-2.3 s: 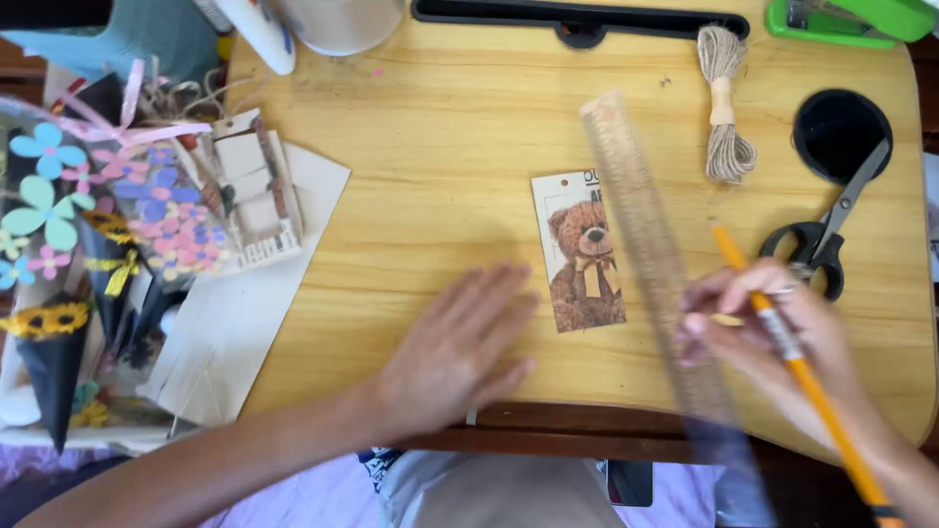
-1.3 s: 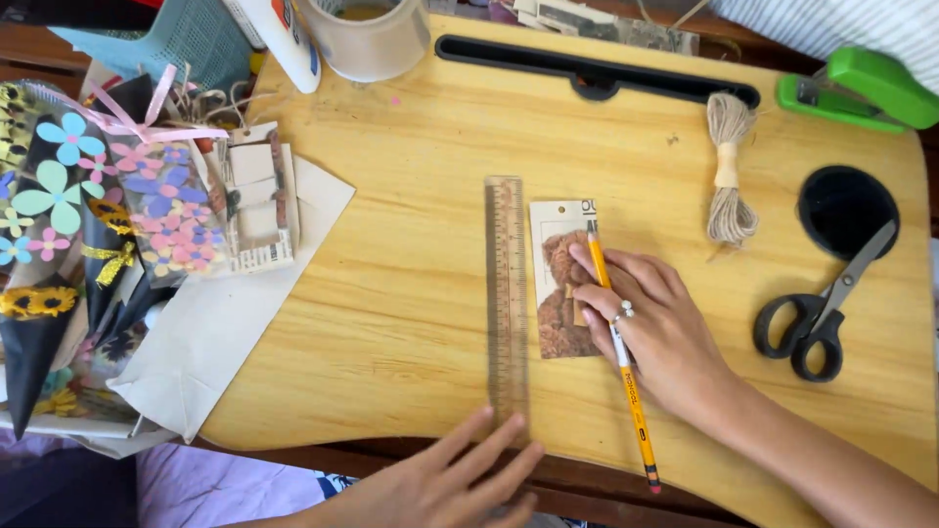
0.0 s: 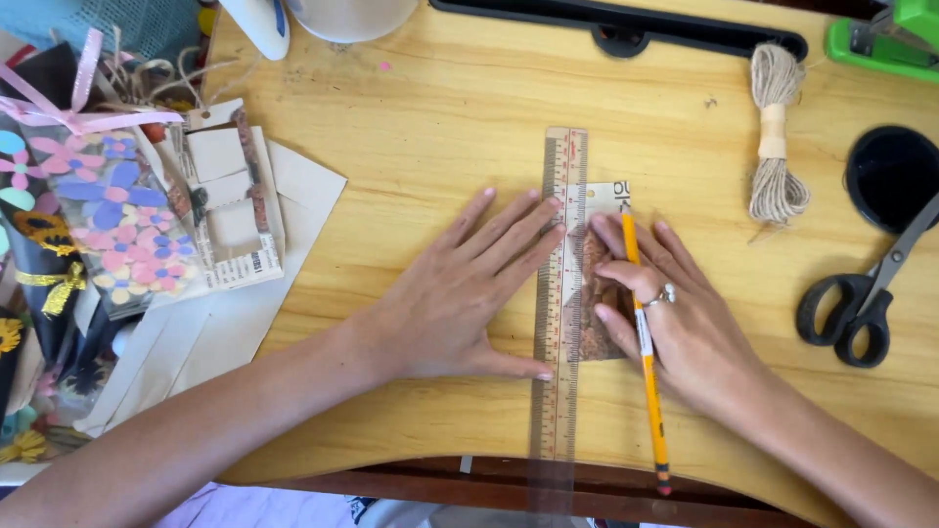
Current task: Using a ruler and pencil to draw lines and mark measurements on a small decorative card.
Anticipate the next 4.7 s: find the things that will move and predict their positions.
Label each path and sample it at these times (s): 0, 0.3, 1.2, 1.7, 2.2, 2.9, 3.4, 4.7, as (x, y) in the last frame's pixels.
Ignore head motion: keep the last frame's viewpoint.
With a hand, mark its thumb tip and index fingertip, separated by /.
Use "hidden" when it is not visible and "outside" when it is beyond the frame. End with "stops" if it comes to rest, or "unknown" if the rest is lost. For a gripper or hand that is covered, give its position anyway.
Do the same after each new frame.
clear plastic ruler: (559, 337) (550, 320) (547, 291) stops
yellow pencil: (646, 349) (654, 342) (647, 327) stops
left hand: (560, 383)/(568, 228) (561, 362)/(570, 220) (556, 340)/(556, 207) stops

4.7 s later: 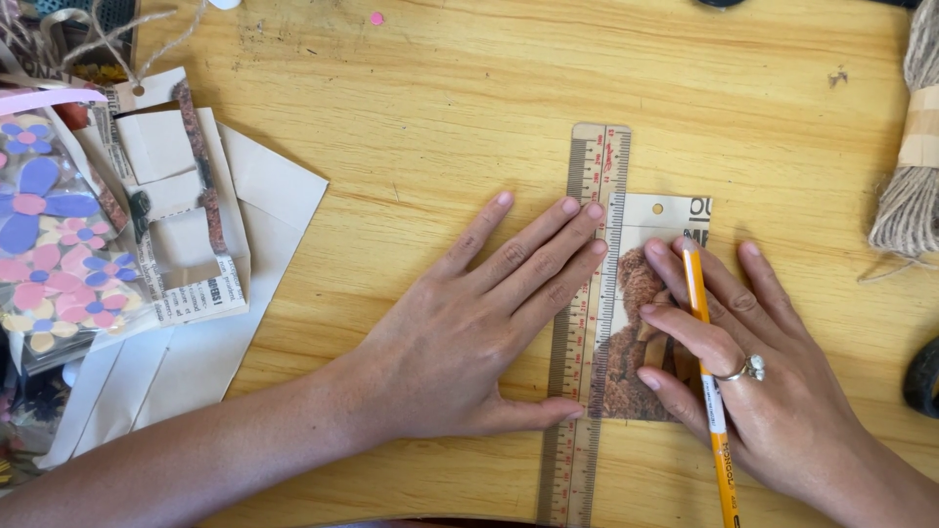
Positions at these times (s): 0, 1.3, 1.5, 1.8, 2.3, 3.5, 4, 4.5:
yellow pencil: (713, 396) (713, 396) (712, 396) (713, 396) (713, 397) (767, 417) (748, 417) (748, 446)
left hand: (594, 414)/(608, 243) (594, 414)/(608, 243) (595, 413)/(609, 242) (594, 415)/(609, 243) (595, 413)/(608, 245) (592, 419)/(614, 265) stops
right hand: (643, 372)/(648, 314) (643, 372)/(647, 313) (643, 371)/(645, 313) (643, 371)/(645, 313) (643, 372)/(645, 313) (798, 432)/(777, 452) (762, 423)/(811, 446) (763, 446)/(787, 480)

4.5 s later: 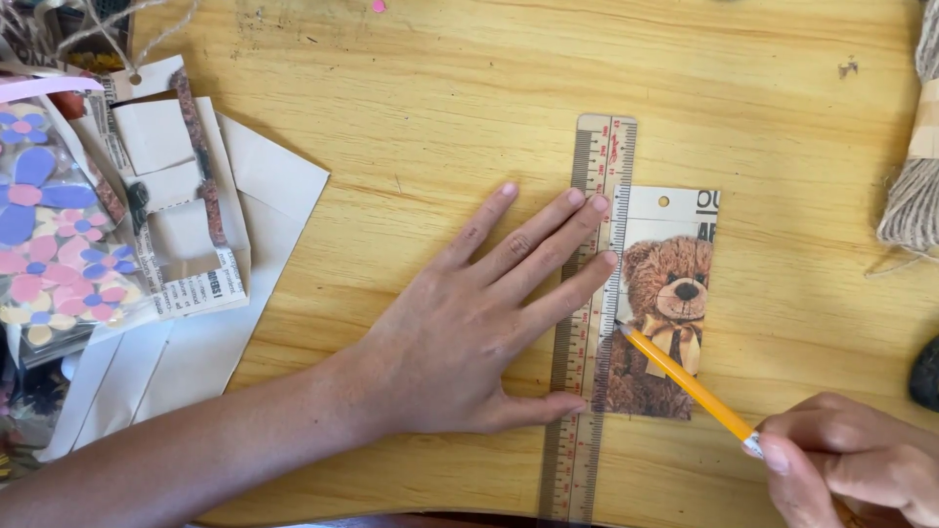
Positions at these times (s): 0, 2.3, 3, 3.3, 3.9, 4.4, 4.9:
yellow pencil: (753, 441) hidden (745, 364) (750, 378) (785, 421) (756, 429) (687, 413)
teddy bear card tag: (656, 301) (656, 301) (657, 307) (660, 315) (676, 360) (660, 395) (626, 357)
left hand: (597, 410)/(617, 260) (597, 408)/(616, 259) (604, 419)/(631, 260) (602, 420)/(623, 257) (604, 408)/(616, 259) (603, 402)/(609, 249) (601, 397)/(600, 241)

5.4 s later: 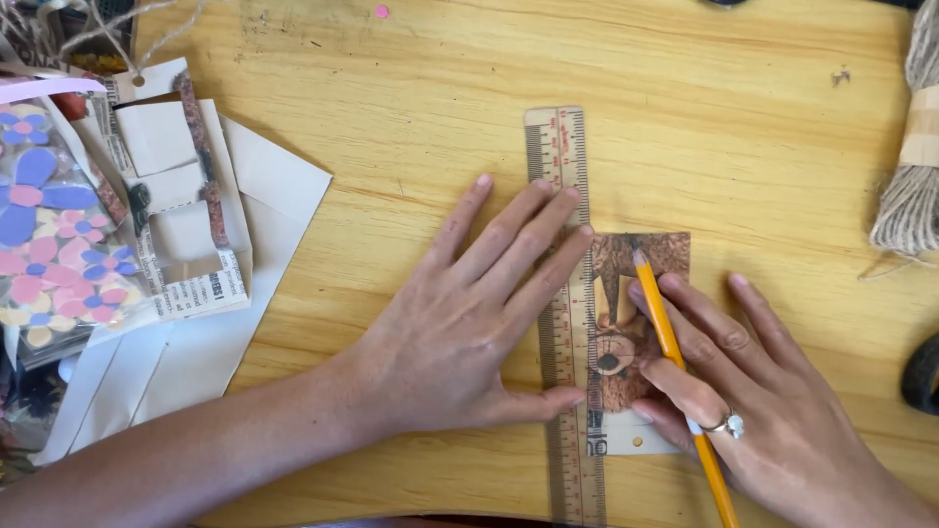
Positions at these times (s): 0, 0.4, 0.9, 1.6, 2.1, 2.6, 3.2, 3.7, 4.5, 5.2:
clear plastic ruler: (569, 336) (578, 331) (579, 330) (575, 325) (575, 319) stops
left hand: (597, 403)/(595, 227) (598, 402)/(598, 226) (595, 387)/(607, 233) (591, 374)/(599, 228) (595, 383)/(599, 223) stops

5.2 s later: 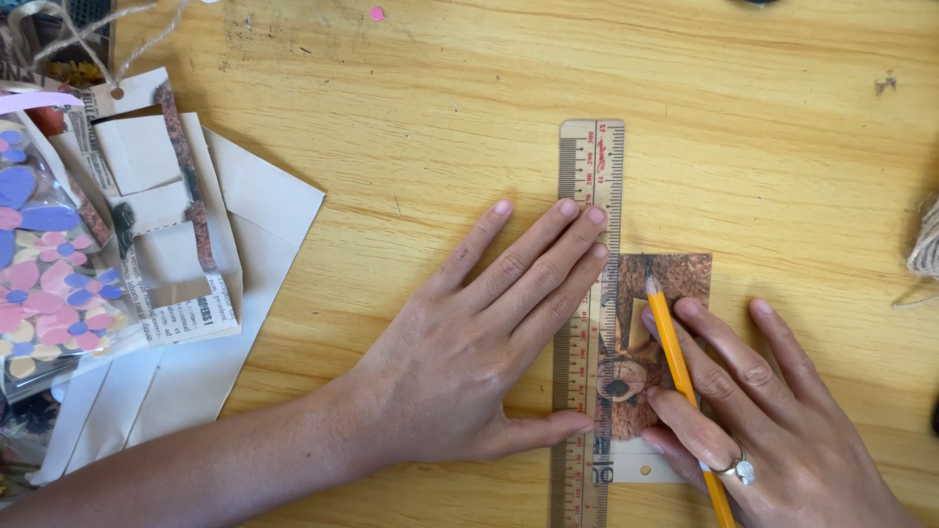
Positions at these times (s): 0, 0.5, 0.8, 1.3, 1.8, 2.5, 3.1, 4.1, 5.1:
yellow pencil: (700, 439) (701, 438) (701, 438) (700, 437) (700, 437) (701, 437) (701, 436) hidden (778, 388)

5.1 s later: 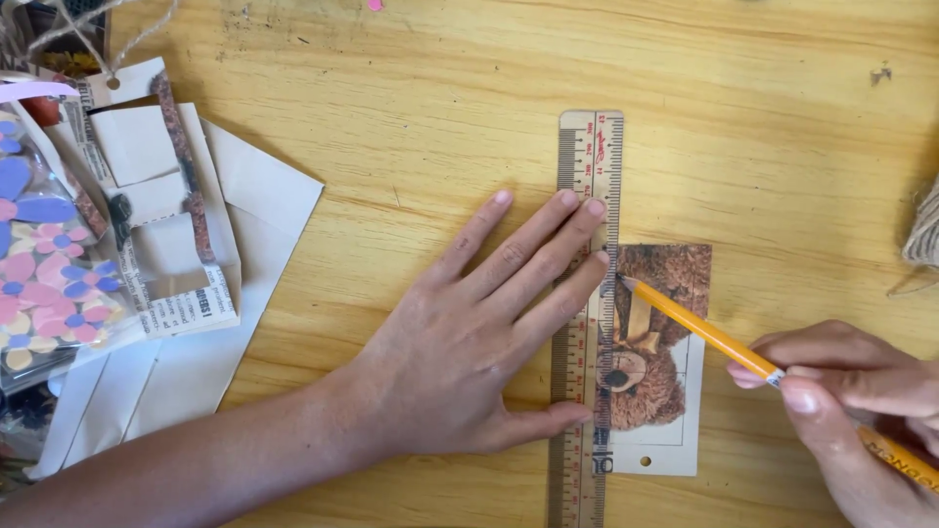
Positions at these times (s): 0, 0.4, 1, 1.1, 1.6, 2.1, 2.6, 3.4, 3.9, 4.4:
yellow pencil: (775, 375) (765, 460) (753, 433) (752, 432) (754, 512) (743, 476) (736, 421) (806, 395) (821, 392) (785, 360)
teddy bear card tag: (651, 359) (651, 359) (651, 359) (651, 359) (651, 359) (651, 359) (651, 359) (699, 341) (673, 346) (702, 318)
right hand: (792, 386)/(749, 392) (771, 474)/(780, 465) (767, 448)/(777, 456) (762, 447)/(780, 459) (754, 510)/outside (738, 490)/(746, 487) (734, 433)/(781, 454) (713, 376)/(764, 355) (738, 368)/(774, 352) (735, 352)/(734, 345)

